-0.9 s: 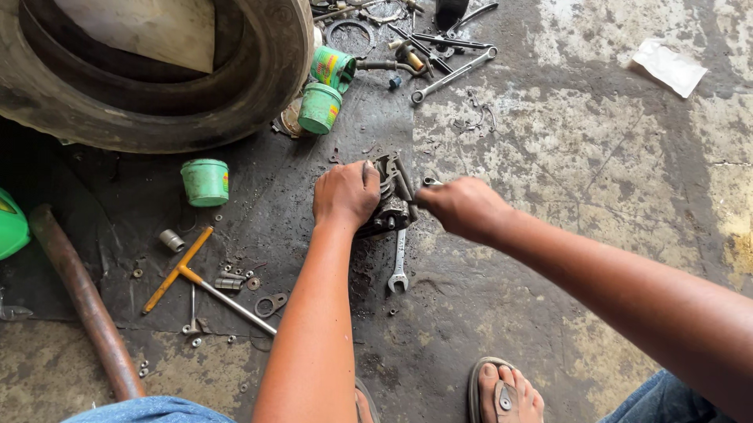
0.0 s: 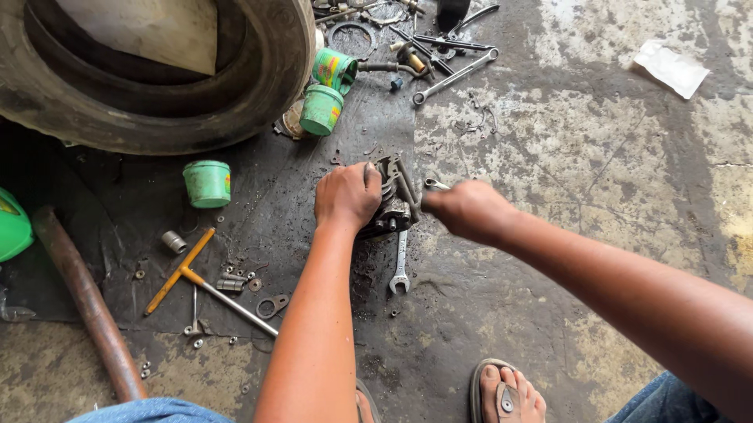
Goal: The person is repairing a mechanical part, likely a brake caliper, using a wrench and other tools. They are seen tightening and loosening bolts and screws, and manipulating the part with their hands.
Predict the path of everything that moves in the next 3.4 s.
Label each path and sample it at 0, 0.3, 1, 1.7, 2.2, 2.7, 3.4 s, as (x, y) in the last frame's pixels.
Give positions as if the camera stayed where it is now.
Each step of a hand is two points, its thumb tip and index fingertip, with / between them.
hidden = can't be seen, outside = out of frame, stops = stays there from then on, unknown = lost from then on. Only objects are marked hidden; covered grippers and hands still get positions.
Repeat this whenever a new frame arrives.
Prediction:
right hand: (426, 209)/(439, 212) (429, 197)/(438, 198) (425, 196)/(429, 198) (444, 242)/(448, 241) (424, 183)/(426, 185) (410, 187)/(414, 199) (406, 205)/(416, 208)

